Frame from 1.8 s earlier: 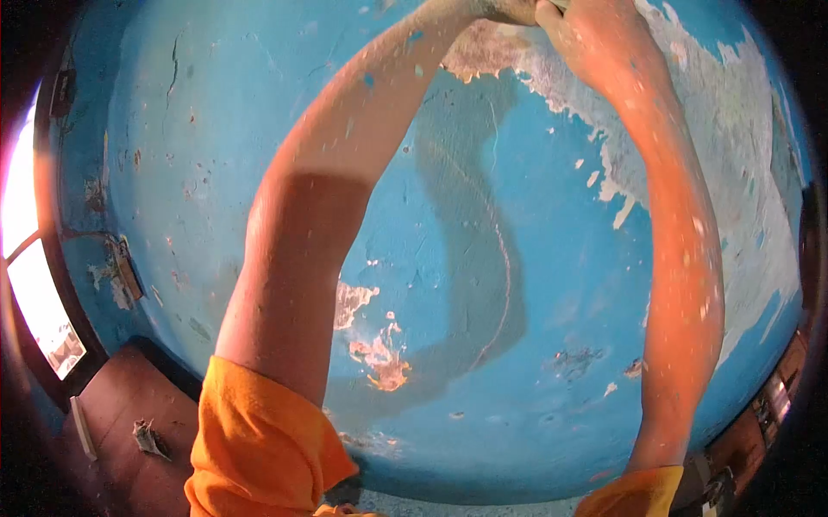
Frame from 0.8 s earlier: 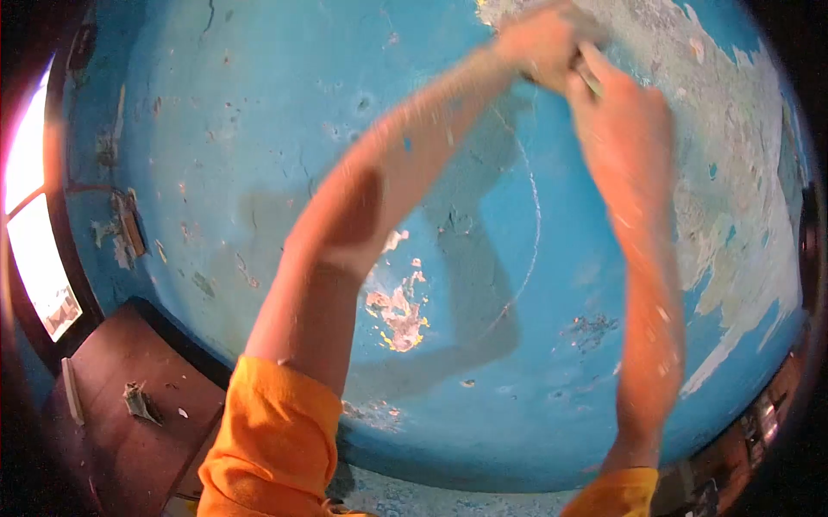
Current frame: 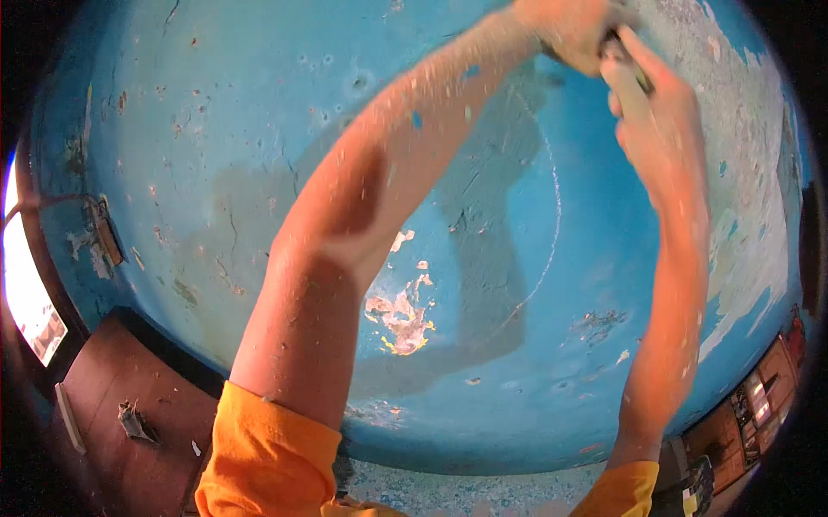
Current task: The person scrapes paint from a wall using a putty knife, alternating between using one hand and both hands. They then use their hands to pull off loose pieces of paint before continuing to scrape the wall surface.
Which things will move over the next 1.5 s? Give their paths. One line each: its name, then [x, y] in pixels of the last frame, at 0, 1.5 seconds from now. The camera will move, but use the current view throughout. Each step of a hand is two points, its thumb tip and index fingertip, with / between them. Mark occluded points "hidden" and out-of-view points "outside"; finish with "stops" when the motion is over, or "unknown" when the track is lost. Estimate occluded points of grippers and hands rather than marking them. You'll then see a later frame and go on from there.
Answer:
putty knife: [612, 47] [597, 29]
left hand: [621, 68]/[626, 32] [596, 49]/[612, 26]
right hand: [622, 67]/[626, 41] [602, 39]/[600, 25]

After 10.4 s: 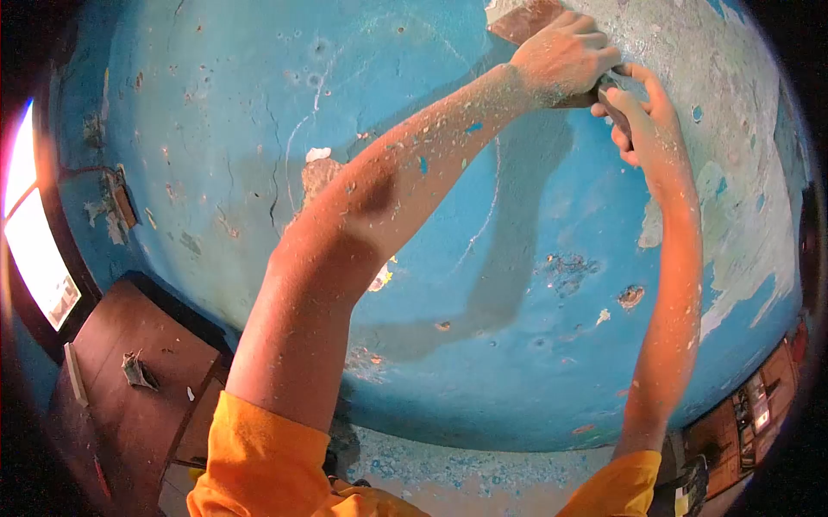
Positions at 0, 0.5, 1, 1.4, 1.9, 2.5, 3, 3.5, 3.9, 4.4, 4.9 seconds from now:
putty knife: [600, 85] [588, 73] [575, 63] [587, 70] [570, 36] [388, 38] [377, 76] [464, 31] [469, 24] [454, 28] [450, 30]
left hand: [599, 78]/[601, 57] [591, 88]/[596, 61] [571, 79]/[575, 60] [580, 90]/[587, 70] [559, 29]/outside [380, 67]/[379, 25] [392, 72]/[408, 34] [444, 55]/[457, 15] [467, 37]/outside [452, 39]/[456, 9] [452, 44]/[450, 6]
right hand: [606, 80]/[608, 79] [568, 69]/[589, 63] [566, 70]/[583, 70] [577, 77]/[590, 71] [560, 52]/[583, 47] [559, 1]/outside outside outside [550, 3]/outside [556, 3]/outside [571, 2]/outside

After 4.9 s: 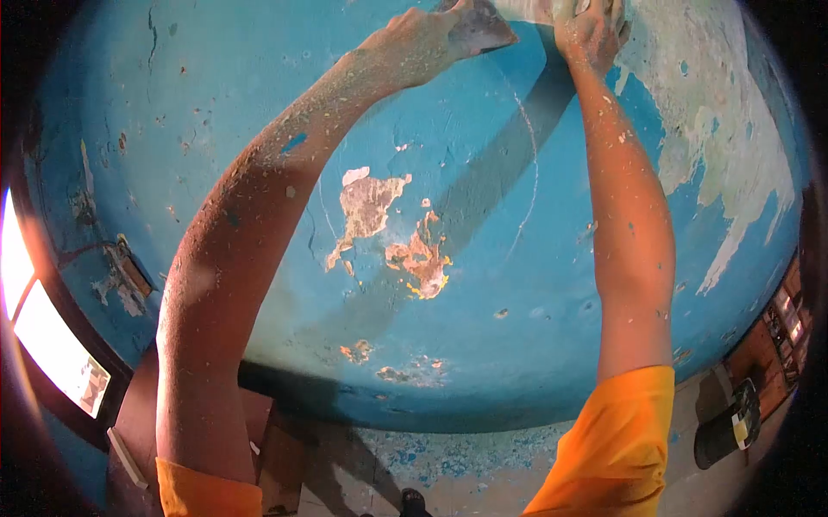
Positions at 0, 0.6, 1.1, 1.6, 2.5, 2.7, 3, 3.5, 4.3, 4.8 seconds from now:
putty knife: [472, 31] [508, 17] [505, 13] outside outside outside outside outside outside outside
left hand: [481, 45]/[464, 7] [513, 31]/outside [512, 29]/[480, 1] [513, 17]/outside outside outside outside outside outside outside

